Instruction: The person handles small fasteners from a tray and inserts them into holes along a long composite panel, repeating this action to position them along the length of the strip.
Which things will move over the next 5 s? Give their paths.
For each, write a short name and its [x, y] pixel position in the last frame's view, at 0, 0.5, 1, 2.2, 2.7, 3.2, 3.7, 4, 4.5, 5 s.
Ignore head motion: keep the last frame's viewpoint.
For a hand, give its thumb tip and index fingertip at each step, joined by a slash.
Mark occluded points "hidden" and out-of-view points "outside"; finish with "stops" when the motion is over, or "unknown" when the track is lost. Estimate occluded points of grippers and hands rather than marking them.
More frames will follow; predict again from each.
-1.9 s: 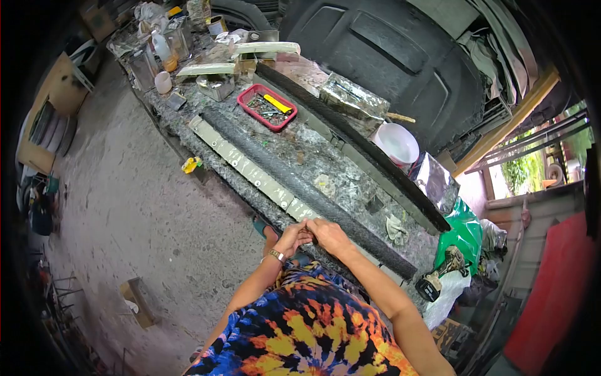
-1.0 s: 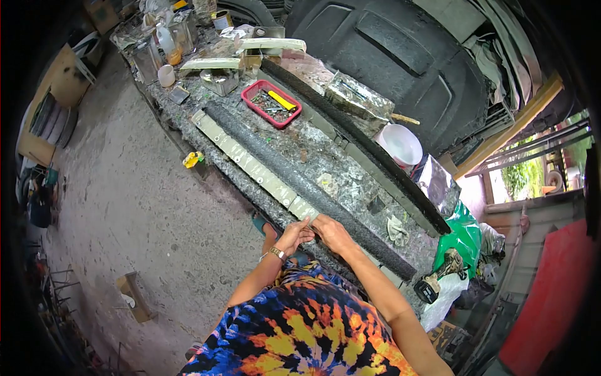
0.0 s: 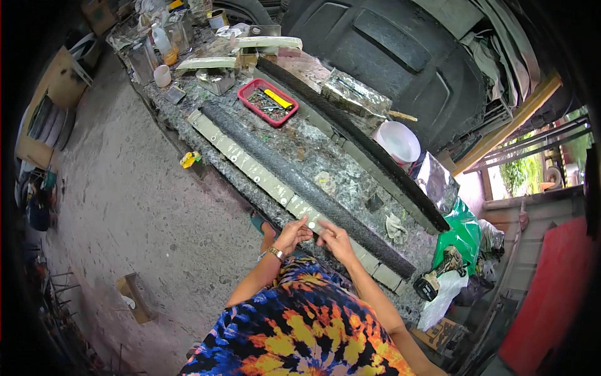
small bolt with washer: hidden hidden hidden hidden hidden hidden [284, 98] [290, 112] [303, 147] [355, 242]
left hand: [305, 213]/[308, 224] [304, 215]/[311, 224] [283, 205]/[279, 212] [274, 108]/[282, 106] [279, 103]/[287, 104] [281, 108]/[289, 109] [283, 103]/[289, 95] [281, 119]/[292, 101] [300, 140]/[296, 148] [353, 241]/[353, 234]
right hand: [320, 229]/[315, 234] [311, 228]/[314, 221] [316, 228]/[323, 227] [296, 219]/[301, 220] [295, 220]/[300, 220] [297, 220]/[303, 218] [296, 153]/[298, 154] [294, 114]/[299, 124] [316, 141]/[311, 149] [364, 237]/[361, 239]

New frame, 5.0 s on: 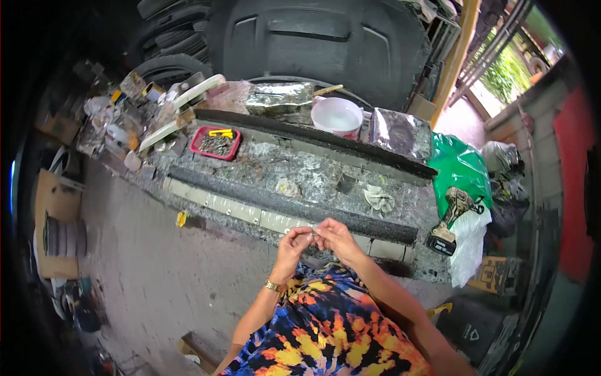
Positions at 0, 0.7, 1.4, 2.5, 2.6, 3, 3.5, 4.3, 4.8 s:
small bolt with washer: [313, 233] [331, 270] [359, 255] [321, 240] [322, 240] [328, 243] [324, 241] stops
left hand: [309, 234]/[309, 227] [324, 267]/[325, 268] [319, 247]/[320, 245] [316, 236]/[315, 242] [316, 236]/[315, 242] [317, 237]/[319, 236] [326, 223]/[328, 223] [318, 229]/[322, 229] [319, 233]/[323, 233]
right hand: [319, 226]/[318, 229] [333, 270]/[333, 265] [359, 256]/[362, 252] [328, 243]/[329, 235] [327, 243]/[329, 236] [345, 237]/[339, 233] [325, 251]/[323, 236] [330, 244]/[333, 239] [329, 246]/[328, 241]

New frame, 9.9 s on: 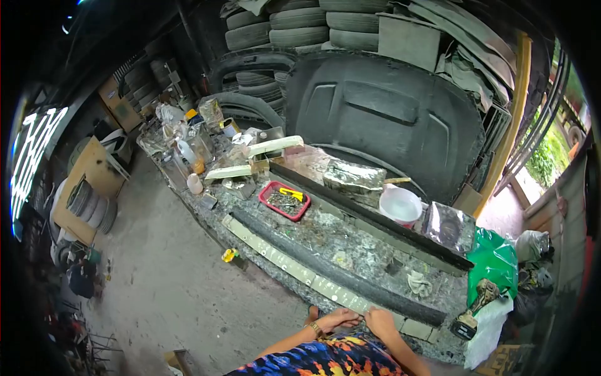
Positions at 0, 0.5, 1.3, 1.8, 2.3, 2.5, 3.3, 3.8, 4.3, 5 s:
small bolt with washer: hidden hidden [294, 195] [336, 256] [383, 335] [392, 345] [404, 337] [400, 337] [396, 338] [412, 334]
left hand: [355, 312]/[356, 315] [290, 206]/[289, 206] [296, 199]/[295, 200] [331, 254]/[334, 249] [382, 329]/[378, 331] [388, 345]/[389, 341] [402, 334]/[400, 335] [400, 334]/[399, 332] [395, 332]/[393, 339] [385, 328]/[385, 331]
right hand: [368, 313]/[371, 313] [376, 308]/[380, 314] [356, 292]/[359, 296] [344, 256]/[338, 264] [389, 332]/[386, 335] [396, 342]/[394, 350] [410, 337]/[409, 341] [404, 337]/[403, 338] [401, 337]/[402, 333] [415, 332]/[414, 331]

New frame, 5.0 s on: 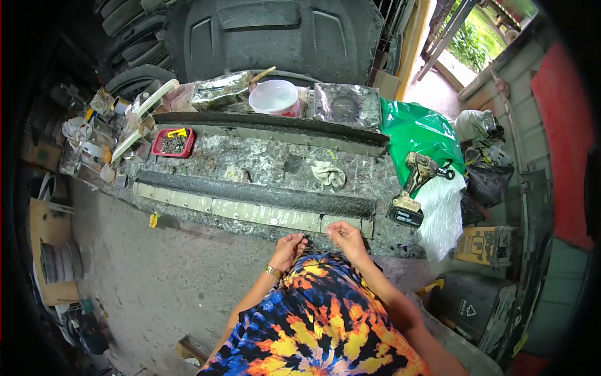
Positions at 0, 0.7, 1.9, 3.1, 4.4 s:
left hand: [301, 233]/[303, 236] [305, 227]/[310, 225] [295, 219]/[310, 229] [293, 220]/[308, 226] [296, 216]/[308, 227]
right hand: [328, 229]/[329, 228] [327, 234]/[328, 228] [310, 229]/[306, 220] [303, 238]/[301, 234] [314, 234]/[311, 230]

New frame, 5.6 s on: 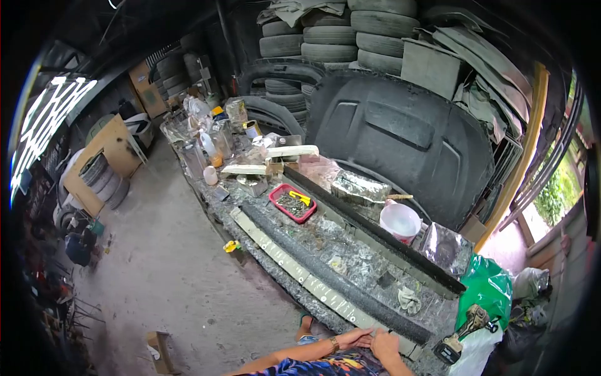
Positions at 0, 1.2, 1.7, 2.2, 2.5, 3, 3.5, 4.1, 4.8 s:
small bolt with washer: hidden hidden [321, 226] [358, 285] [396, 337] [403, 366] [404, 363] [399, 357] [396, 357]
left hand: [372, 325]/[376, 337] [300, 209]/[301, 209] [316, 227]/[318, 222] [357, 288]/[359, 280] [393, 340]/[395, 334] [399, 364]/[393, 368] [403, 359]/[399, 365] [399, 350]/[395, 360] [395, 352]/[394, 360]
right hand: [374, 336]/[380, 335] [352, 319]/[353, 323] [325, 228]/[330, 224] [368, 279]/[357, 293] [403, 335]/[399, 340] [410, 366]/[407, 370] [410, 364]/[412, 363] [403, 360]/[406, 357] [399, 358]/[399, 355]

